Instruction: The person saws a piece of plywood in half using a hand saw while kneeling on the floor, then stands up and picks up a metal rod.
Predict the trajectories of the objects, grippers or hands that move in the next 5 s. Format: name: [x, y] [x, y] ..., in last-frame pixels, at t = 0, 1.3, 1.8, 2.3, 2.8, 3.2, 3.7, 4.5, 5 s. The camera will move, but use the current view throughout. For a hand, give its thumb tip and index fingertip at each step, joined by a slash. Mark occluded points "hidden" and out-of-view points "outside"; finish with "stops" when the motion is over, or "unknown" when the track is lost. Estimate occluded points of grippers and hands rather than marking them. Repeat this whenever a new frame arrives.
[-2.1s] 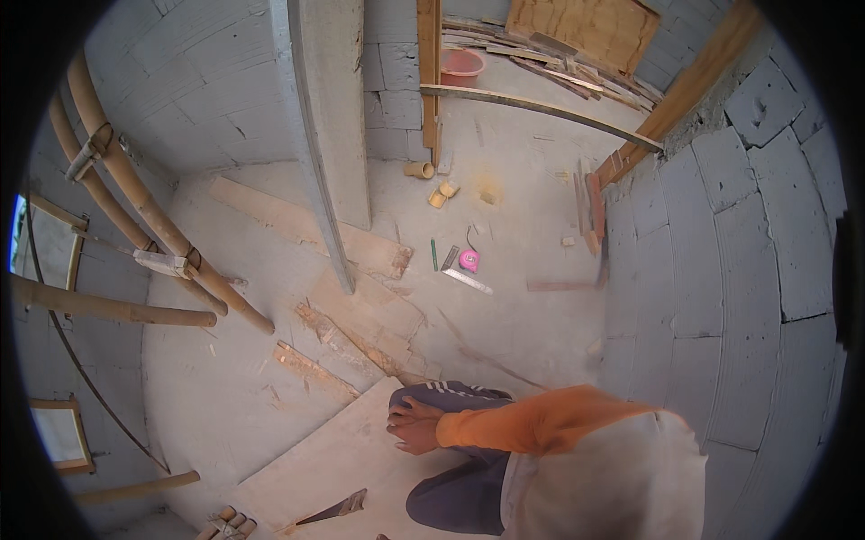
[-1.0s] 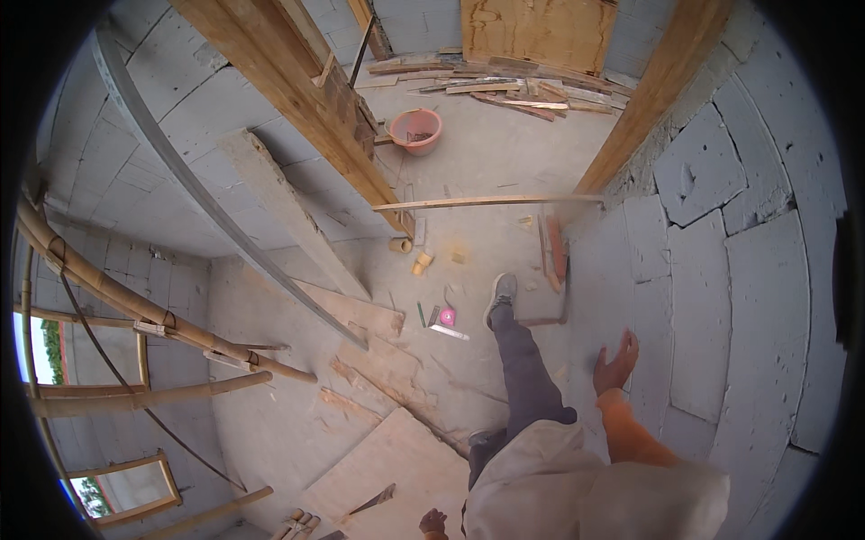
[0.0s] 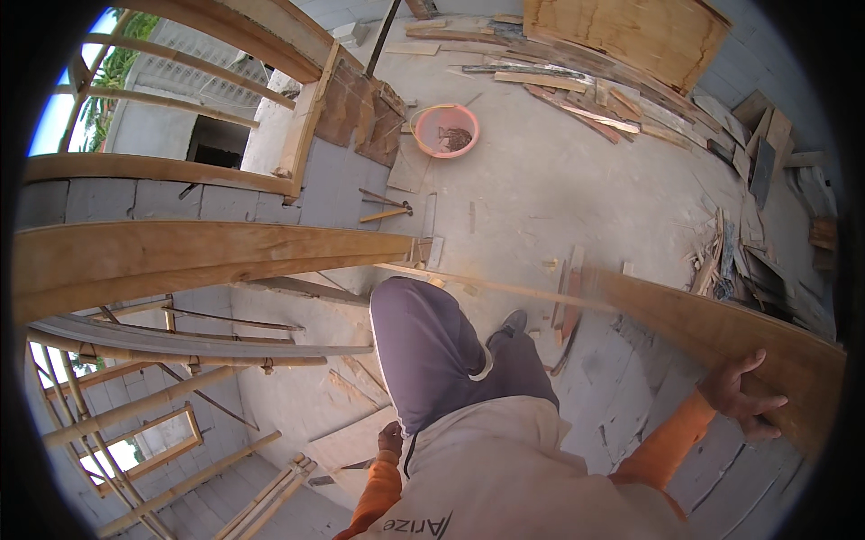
thin dark metal rod: [383, 202] [383, 202] [407, 196] [418, 143] [477, 221] [502, 286] [381, 370] [196, 499] outside
left hand: [411, 425]/[412, 421] [388, 218]/[392, 222] [387, 219]/[391, 224] [398, 183]/[404, 182] [428, 252]/[448, 238] [459, 310]/[476, 292] [367, 394]/[374, 377] [303, 459]/[303, 451] [343, 489]/[343, 484]
right hand: [767, 344]/[790, 398] [611, 216]/[633, 206] [624, 214]/[643, 208] [734, 286]/[751, 359] [751, 294]/[764, 374] [718, 271]/[773, 300] [398, 335]/[411, 336] [203, 427]/[202, 421] [304, 382]/[310, 376]

